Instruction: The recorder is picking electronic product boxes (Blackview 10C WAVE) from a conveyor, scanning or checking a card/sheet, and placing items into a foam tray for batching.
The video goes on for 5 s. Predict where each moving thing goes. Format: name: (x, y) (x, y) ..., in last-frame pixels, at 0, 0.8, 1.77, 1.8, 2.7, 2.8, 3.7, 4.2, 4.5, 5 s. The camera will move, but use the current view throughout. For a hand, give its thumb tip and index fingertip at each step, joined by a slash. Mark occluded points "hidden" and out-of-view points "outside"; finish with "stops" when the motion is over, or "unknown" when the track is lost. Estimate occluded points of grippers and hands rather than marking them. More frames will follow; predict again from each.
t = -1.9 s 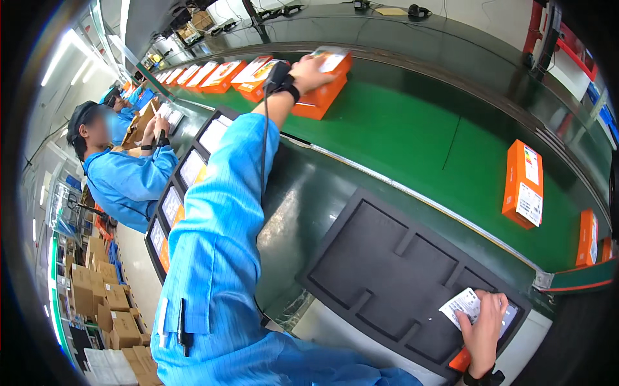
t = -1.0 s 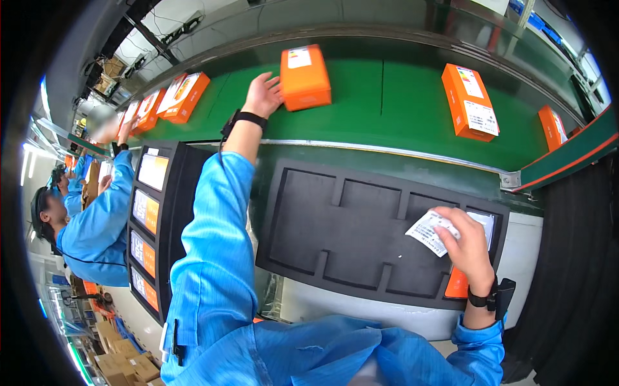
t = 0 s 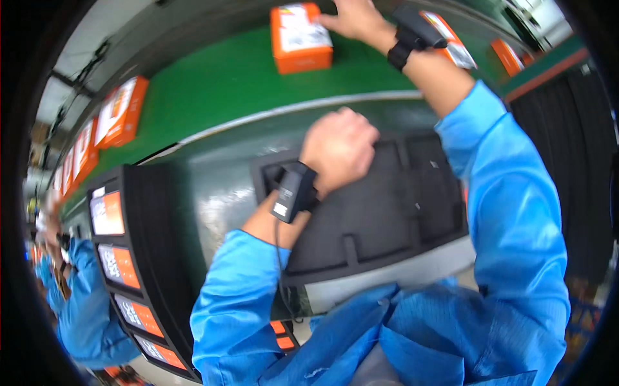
10C WAVE smartphone: (494, 172) (473, 188) (159, 76) (138, 86) (131, 110) (129, 111) hidden hidden hidden hidden
white barcode label: hidden (449, 157) (465, 172) (463, 170) (447, 137) (438, 136) (437, 146) (420, 147) (383, 142) (270, 80)
orange phone box lid: (126, 110) (126, 110) (126, 110) (126, 110) (126, 110) (126, 110) (122, 99) (144, 98) (153, 77) (215, 87)
orange phone box base: (108, 118) (108, 118) (108, 118) (108, 118) (108, 118) (108, 118) (108, 118) (148, 106) (160, 73) (213, 78)
left hand: (365, 142)/(374, 137) (442, 168)/(444, 173) (148, 78)/(157, 69) (125, 86)/(133, 77) (121, 99)/(119, 107) (126, 93)/(116, 107) (131, 96)/(122, 84) (155, 97)/(142, 81) (144, 70)/(154, 65) (172, 106)/(179, 95)
right hand: (327, 21)/outside (475, 190)/(472, 181) (470, 177)/(470, 150) (471, 179)/(472, 155) (453, 131)/(454, 132) (446, 130)/(446, 131) (442, 148)/(445, 132) (426, 150)/(430, 132) (388, 143)/(389, 124) (276, 71)/(274, 61)

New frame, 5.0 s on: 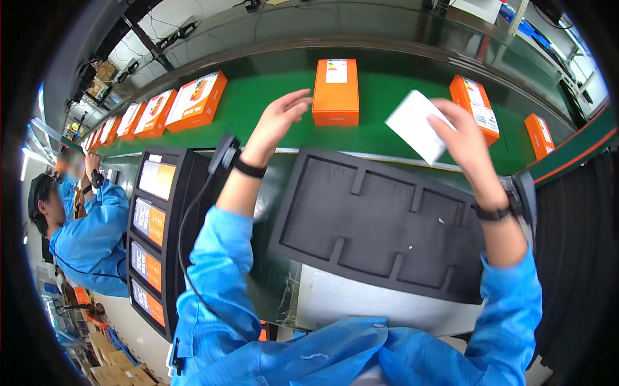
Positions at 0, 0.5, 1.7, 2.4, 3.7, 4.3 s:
white barcode label: (421, 126) (450, 127) stops
black foam tray: (379, 222) (377, 230) (487, 365) hidden hidden hidden
black foam tray: (155, 239) (155, 239) (155, 239) (158, 248) (370, 257) (361, 260)
10C WAVE smartphone: (157, 179) (157, 179) (157, 179) (157, 179) (157, 179) (315, 206)
left hand: (304, 104)/(308, 95) (292, 193)/(292, 153) (320, 246)/(327, 229) (150, 331)/(150, 322) (243, 266)/(234, 240) (299, 298)/(258, 262)
right hand: (427, 121)/(424, 110) (437, 143)/(456, 109) outside (355, 259)/(340, 255) (538, 291)/(536, 274) (407, 304)/(400, 296)

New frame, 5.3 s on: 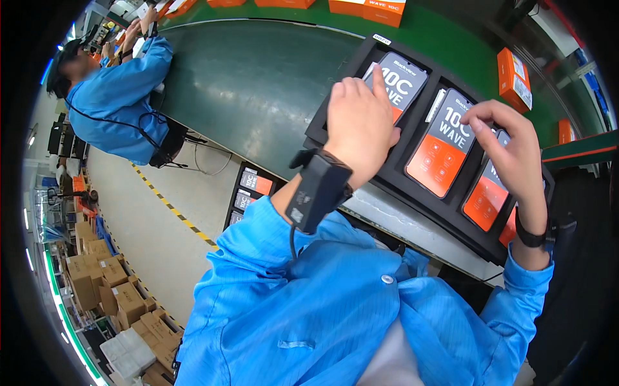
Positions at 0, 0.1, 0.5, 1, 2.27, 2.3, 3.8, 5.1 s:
10C WAVE smartphone: (398, 87) (399, 86) (342, 47) outside hidden hidden hidden hidden
10C WAVE smartphone: (443, 143) (443, 143) (443, 143) (443, 143) (443, 143) (443, 143) (443, 143) (367, 65)
white barcode label: (369, 72) (369, 72) (379, 82) (383, 83) (513, 40) (513, 41) (487, 44) (460, 41)
orange phone box lid: (384, 11) (384, 11) (384, 11) (384, 11) outside outside (483, 54) (483, 54)
left hand: (387, 128)/(372, 69) (389, 129)/(373, 68) (344, 59)/(312, 20) outside outside outside (392, 1)/(393, 5) (338, 45)/(360, 55)
right hand: (475, 125)/(472, 119) (467, 99)/(463, 97) (418, 95)/(419, 75) (398, 113)/(408, 102) (516, 75)/(523, 68) (516, 74)/(523, 67) (498, 54)/(497, 54) (439, 73)/(440, 68)

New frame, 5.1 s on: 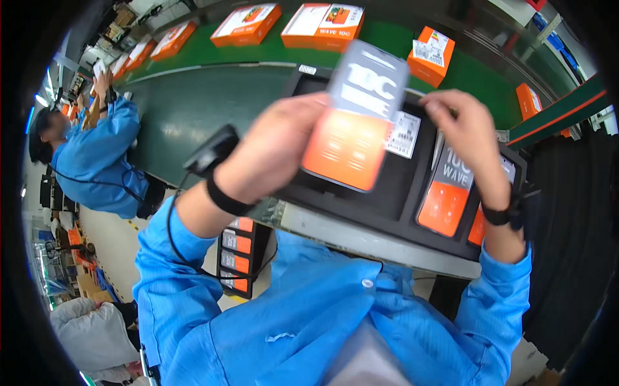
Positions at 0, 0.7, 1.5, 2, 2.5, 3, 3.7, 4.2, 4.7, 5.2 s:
10C WAVE smartphone: (355, 116) (304, 25) (334, 24) hidden hidden hidden hidden hidden hidden hidden
10C WAVE smartphone: (448, 188) (448, 188) (448, 188) (448, 188) (448, 188) (448, 188) (399, 167) (401, 166) (423, 164) (348, 80)
white barcode label: (402, 134) (364, 145) (366, 148) (364, 149) (373, 137) (388, 28) (378, 26) stops
orange phone box lid: (340, 26) (340, 26) (405, 39) (357, 16) (364, 28) (381, 30) stops
orange phone box base: (303, 26) (303, 26) (303, 26) (303, 26) (367, 40) (384, 23) stops
left hand: (323, 100)/(346, 106) (297, 20)/(299, 24) (402, 65)/(394, 35) (347, 29)/(342, 8) (372, 46)/(367, 22) (309, 21)/(319, 19) (383, 158)/(393, 143) (401, 123)/(413, 129) (402, 134)/(413, 131) (315, 53)/(335, 48)
right hand: (427, 108)/(427, 100) (375, 157)/(385, 129) (373, 154)/(387, 130) (375, 147)/(386, 131) (393, 127)/(399, 123) (401, 22)/(395, 14) (416, 52)/(420, 27) unknown

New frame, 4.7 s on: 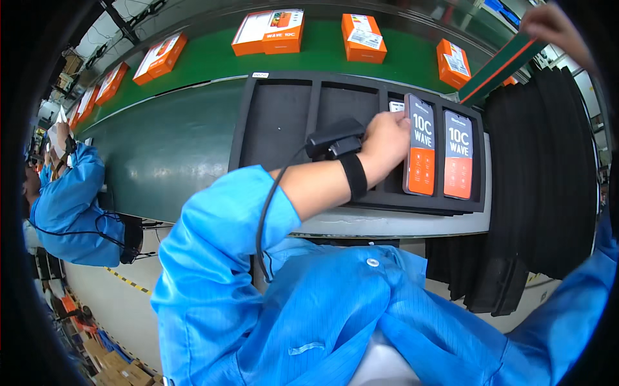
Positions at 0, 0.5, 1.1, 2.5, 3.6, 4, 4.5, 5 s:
black foam tray: (363, 143) (363, 143) (363, 143) (363, 143) (363, 143) (363, 143) (363, 143) (275, 161)
10C WAVE smartphone: (420, 145) (362, 83) (259, 27) (266, 27) hidden hidden hidden hidden
white barcode label: (397, 108) (397, 108) (387, 126) (340, 61) (321, 26) (284, 32) (286, 28) (286, 28)
orange phone box lid: (283, 31) (283, 31) (283, 31) (318, 11) (265, 28) (276, 38) stops
orange phone box base: (251, 34) (251, 34) (251, 34) (251, 34) (269, 23) (271, 27) (278, 27) (278, 27)
left hand: (407, 123)/(411, 119) (335, 60)/(346, 56) (250, 17)/(254, 14) (324, 35)/(322, 13) (263, 25)/(263, 20) (259, 15)/(258, 5) (111, 260)/(115, 255) (259, 231)/(260, 226)
right hand: (517, 34)/(515, 29) (464, 75)/(463, 68) (398, 144)/(394, 114) (349, 64)/(355, 55) (326, 12)/(326, 8) (280, 25)/(275, 15) (372, 24)/(366, 0) (415, 163)/(404, 154)

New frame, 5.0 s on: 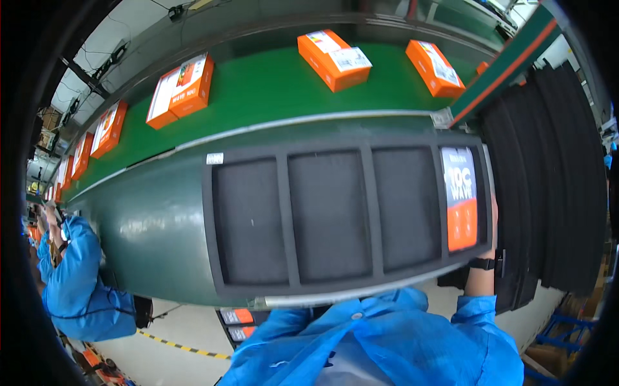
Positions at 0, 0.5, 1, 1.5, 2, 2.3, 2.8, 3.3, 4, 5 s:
black foam tray: (358, 212) (350, 243) (335, 212) (315, 198) (264, 234) stops
10C WAVE smartphone: (460, 198) (460, 198) (460, 198) (460, 198) (460, 198) (460, 198) (460, 198) (394, 210) (169, 79) (201, 78)
white barcode label: hidden hidden hidden hidden hidden hidden hidden hidden (351, 187) (322, 209)
left hand: (319, 277)/(318, 271) (297, 284)/(298, 277) (274, 315)/(274, 305) (143, 316)/(159, 324) (323, 304)/(351, 288) (367, 290)/(390, 270) (329, 208)/(345, 182) (317, 210)/(342, 186) (152, 68)/(169, 62) (208, 64)/(197, 66)
right hand: (487, 195)/(474, 186) (481, 192)/(471, 187) (484, 221)/(480, 207) (464, 211)/(445, 203) (318, 335)/(276, 260) (293, 316)/(243, 274) (417, 250)/(428, 211) (420, 234)/(406, 219) (367, 212)/(357, 165) (315, 228)/(302, 178)

